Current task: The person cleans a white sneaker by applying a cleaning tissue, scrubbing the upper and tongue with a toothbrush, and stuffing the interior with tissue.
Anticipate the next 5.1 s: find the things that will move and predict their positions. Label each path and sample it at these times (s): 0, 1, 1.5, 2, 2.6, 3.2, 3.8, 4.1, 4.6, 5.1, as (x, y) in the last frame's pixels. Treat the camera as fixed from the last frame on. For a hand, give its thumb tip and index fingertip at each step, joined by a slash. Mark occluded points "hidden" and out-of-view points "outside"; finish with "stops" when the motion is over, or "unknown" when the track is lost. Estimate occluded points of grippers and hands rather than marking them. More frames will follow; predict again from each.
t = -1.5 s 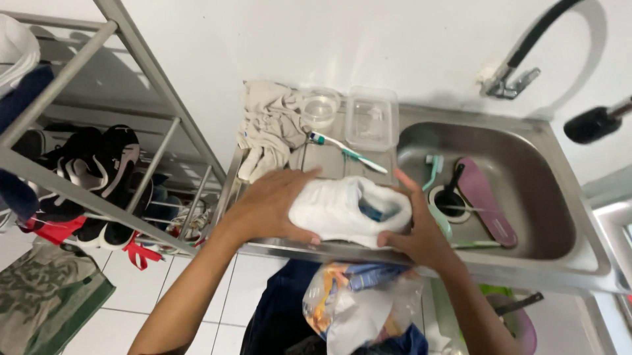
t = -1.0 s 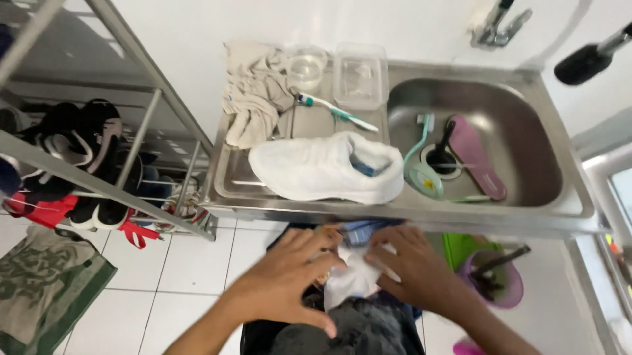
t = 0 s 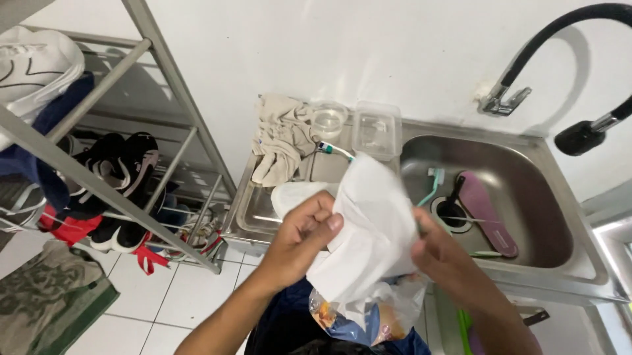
white sneaker: (308, 196) (308, 196) (308, 196) (308, 196) (308, 196) (308, 196) (308, 196) (308, 196) (333, 211) (329, 221)
white tissue sheet: (365, 229) (373, 226) (385, 229) (385, 232) (375, 224) (372, 214) (371, 212) (370, 216) (358, 216) (350, 226)
left hand: (340, 221)/(327, 236) (329, 226)/(325, 202) (339, 241)/(333, 233) (364, 275)/(370, 268) (364, 270)/(367, 258) (366, 266)/(364, 254) (366, 262)/(367, 252) (356, 257)/(366, 255) (302, 211)/(306, 212) (318, 224)/(315, 188)
right hand: (411, 240)/(412, 209) (439, 222)/(437, 216) (399, 199)/(394, 178) (377, 213)/(373, 204) (370, 198)/(372, 194) (352, 251)/(365, 217) (357, 238)/(368, 225) (365, 232)/(381, 244) (330, 237)/(368, 182) (335, 220)/(359, 169)

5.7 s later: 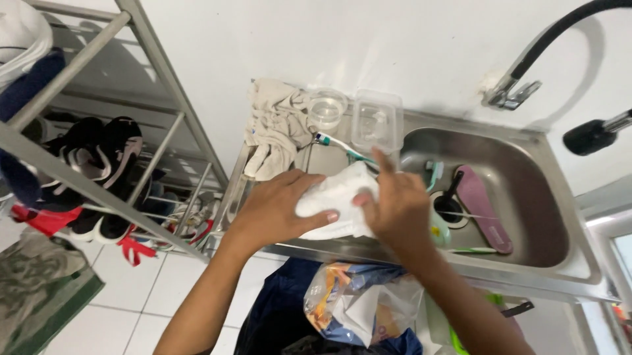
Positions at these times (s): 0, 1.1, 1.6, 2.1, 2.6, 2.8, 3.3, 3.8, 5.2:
white sneaker: (342, 201) (359, 197) (349, 209) (345, 212) (347, 209) (348, 197) (348, 185) stops
white tissue sheet: (357, 205) (388, 197) hidden hidden hidden hidden hidden hidden hidden
white and teal toothbrush: (350, 151) (350, 151) (353, 145) (350, 148) (347, 96) (346, 98) (390, 120) (433, 198) (424, 215)
left hand: (336, 220)/(323, 179) (340, 208)/(329, 182) (332, 249)/(327, 192) (318, 269)/(324, 190) (322, 256)/(326, 188) (323, 238)/(326, 177) (325, 221)/(327, 175) (328, 210)/(323, 171) (329, 210)/(322, 171)
right hand: (356, 197)/(374, 163) (388, 239)/(393, 223) (364, 172)/(385, 171) (373, 161)/(382, 165) (383, 109)/(380, 105) (378, 102)/(365, 99) (412, 144)/(417, 136) (445, 217)/(448, 216) (441, 231)/(443, 234)

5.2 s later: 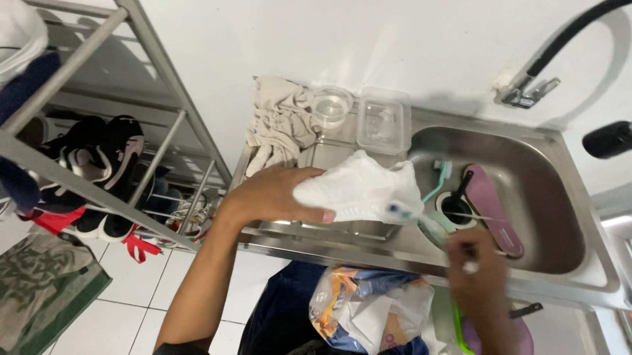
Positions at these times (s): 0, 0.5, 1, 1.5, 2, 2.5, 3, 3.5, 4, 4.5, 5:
white sneaker: (355, 190) (356, 191) (357, 198) (356, 201) (360, 207) (365, 210) (366, 211) (364, 209) (365, 208) (366, 204) (365, 201)
white and teal toothbrush: (434, 227) (457, 222) (404, 207) (462, 197) (452, 231) (427, 228) (428, 227) (423, 236) (433, 229) (450, 204) (420, 192)
left hand: (332, 220)/(325, 174) (331, 223)/(328, 174) (331, 238)/(325, 172) (329, 246)/(325, 170) (337, 259)/(331, 179) (346, 240)/(336, 191) (347, 237)/(337, 191) (346, 235)/(337, 187) (346, 237)/(335, 187) (345, 240)/(331, 179) (341, 235)/(328, 178)
right hand: (450, 239)/(452, 242) (468, 237)/(469, 239) (430, 215)/(431, 218) (486, 217)/(490, 216) (491, 256)/(488, 251) (453, 251)/(444, 238) (455, 244)/(446, 239) (459, 256)/(445, 245) (477, 247)/(452, 239) (525, 248)/(478, 216) (457, 201)/(439, 196)

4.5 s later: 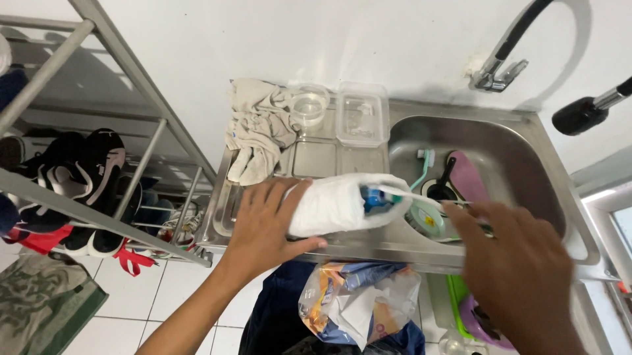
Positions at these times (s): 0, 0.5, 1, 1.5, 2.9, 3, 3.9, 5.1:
white sneaker: (344, 204) (344, 201) (331, 200) (325, 197) (338, 203) (336, 203) (328, 198) (333, 194)
white and teal toothbrush: (423, 198) (396, 188) (392, 234) (385, 184) (368, 109) (391, 131) (424, 168) (424, 175)
left hand: (326, 241)/(307, 182) (323, 237)/(305, 181) (301, 242)/(286, 177) (299, 237)/(283, 175) (310, 243)/(291, 185) (308, 241)/(290, 184) (300, 239)/(287, 182) (307, 239)/(291, 178)
right hand: (497, 235)/(450, 208) (432, 194)/(415, 191) (416, 237)/(400, 227) (412, 198)/(401, 187) (387, 113)/(390, 115) (411, 141)/(414, 139) (445, 180)/(448, 176) (449, 181)/(445, 169)

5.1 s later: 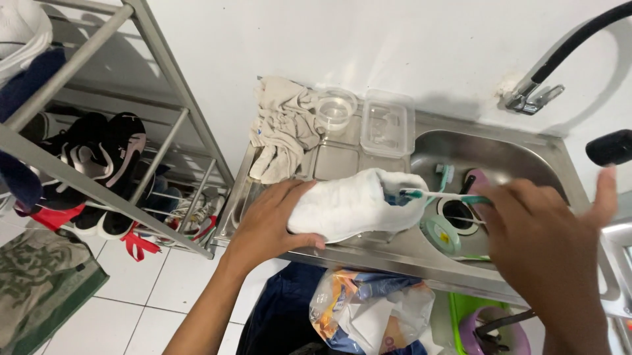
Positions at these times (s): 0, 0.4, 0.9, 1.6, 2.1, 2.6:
white sneaker: (355, 205) (354, 202) (354, 199) (357, 184) stops
white and teal toothbrush: (454, 196) (425, 197) (406, 221) (404, 222) (415, 206) (416, 218)
left hand: (324, 248)/(313, 183) (320, 251)/(312, 178) (316, 241)/(309, 174) (318, 219)/(306, 165) (318, 221)/(306, 167) (317, 220)/(308, 171)
right hand: (482, 206)/(478, 193) (440, 213)/(439, 209) (423, 237)/(424, 229) (422, 223)/(415, 226) (428, 211)/(421, 211) (434, 226)/(429, 220)

